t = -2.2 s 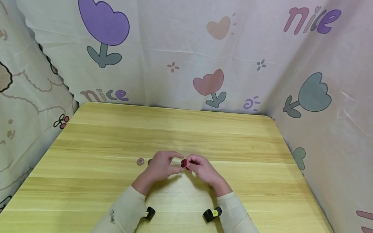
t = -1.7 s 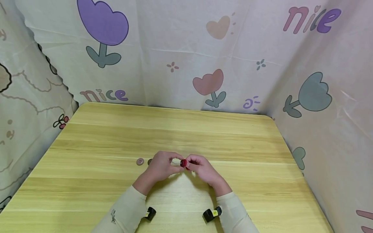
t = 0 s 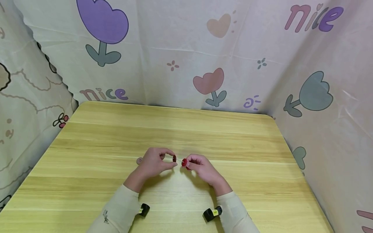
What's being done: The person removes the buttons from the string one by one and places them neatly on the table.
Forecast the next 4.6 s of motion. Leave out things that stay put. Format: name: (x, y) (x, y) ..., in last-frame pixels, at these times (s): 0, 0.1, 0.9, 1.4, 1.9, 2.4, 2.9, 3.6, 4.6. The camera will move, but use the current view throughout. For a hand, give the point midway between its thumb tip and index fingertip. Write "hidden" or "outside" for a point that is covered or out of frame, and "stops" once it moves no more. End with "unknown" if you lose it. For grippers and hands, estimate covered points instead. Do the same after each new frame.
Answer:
dark maroon button: (174, 159) (174, 158) (167, 156) (163, 155) (158, 153) (153, 152) (148, 151) (139, 149) (128, 148)
thin pale string: (170, 159) (170, 159) (173, 158) (171, 158) (168, 158) (166, 157) (164, 157) (161, 157) (159, 156)
left hand: (172, 162) (171, 162) (165, 160) (160, 159) (155, 157) (150, 155) (145, 154) (135, 152) (124, 150)

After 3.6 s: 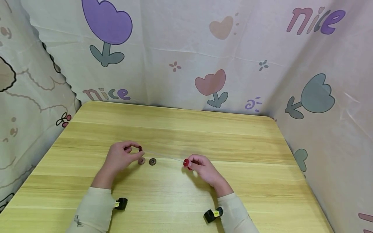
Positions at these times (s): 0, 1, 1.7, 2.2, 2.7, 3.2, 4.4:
dark maroon button: (140, 149) (129, 147) (128, 153) (130, 159) (131, 160) (130, 160) hidden
left hand: (137, 152) (126, 150) (123, 155) (126, 163) (127, 162) (127, 162) (149, 156)

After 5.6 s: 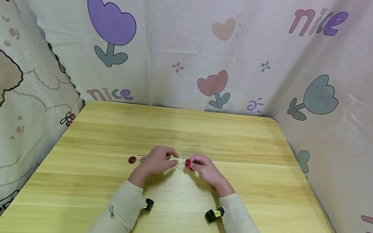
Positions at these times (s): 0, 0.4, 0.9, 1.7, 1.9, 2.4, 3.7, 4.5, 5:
bright red button: (188, 163) (188, 163) (188, 163) (188, 163) (188, 162) (186, 162) (171, 154) (160, 148) (155, 146)
thin pale string: (180, 164) (150, 156) (151, 156) (153, 157) (153, 157) (154, 156) (178, 158) (171, 154) (168, 153)
left hand: (174, 162) (179, 165) (180, 166) (181, 163) (186, 165) (184, 166) (169, 158) (157, 152) (152, 150)

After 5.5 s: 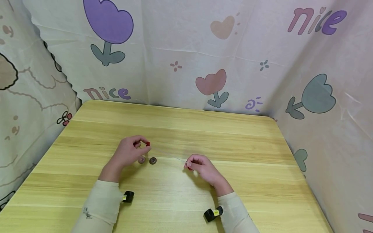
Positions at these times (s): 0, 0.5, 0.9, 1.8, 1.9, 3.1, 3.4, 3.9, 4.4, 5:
bright red button: (148, 144) (144, 142) (139, 140) (130, 136) (128, 137) (143, 154) (145, 159) (149, 165) (150, 170) (152, 171)
thin pale string: (164, 151) (163, 151) (161, 150) (160, 150) (162, 154) (162, 159) stops
left hand: (145, 148) (141, 145) (136, 143) (126, 139) (124, 139) (139, 158) (141, 163) (145, 170) (145, 174) (147, 175)

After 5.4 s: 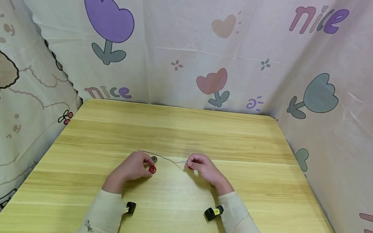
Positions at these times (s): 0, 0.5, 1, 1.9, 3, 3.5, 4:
thin pale string: (163, 157) (164, 158) (165, 158) (152, 153) stops
left hand: (148, 174) (153, 165) (165, 162) (178, 166) (177, 162) (176, 161) (174, 160)

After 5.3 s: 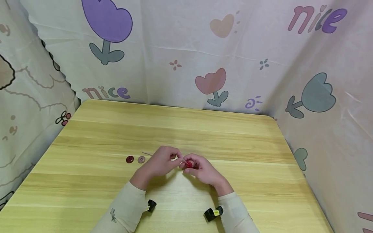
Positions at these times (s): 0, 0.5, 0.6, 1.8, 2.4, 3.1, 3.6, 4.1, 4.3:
bright red button: (189, 164) (188, 165) (186, 165) (183, 161) (182, 159) (182, 160) (183, 161) (181, 160) (180, 159)

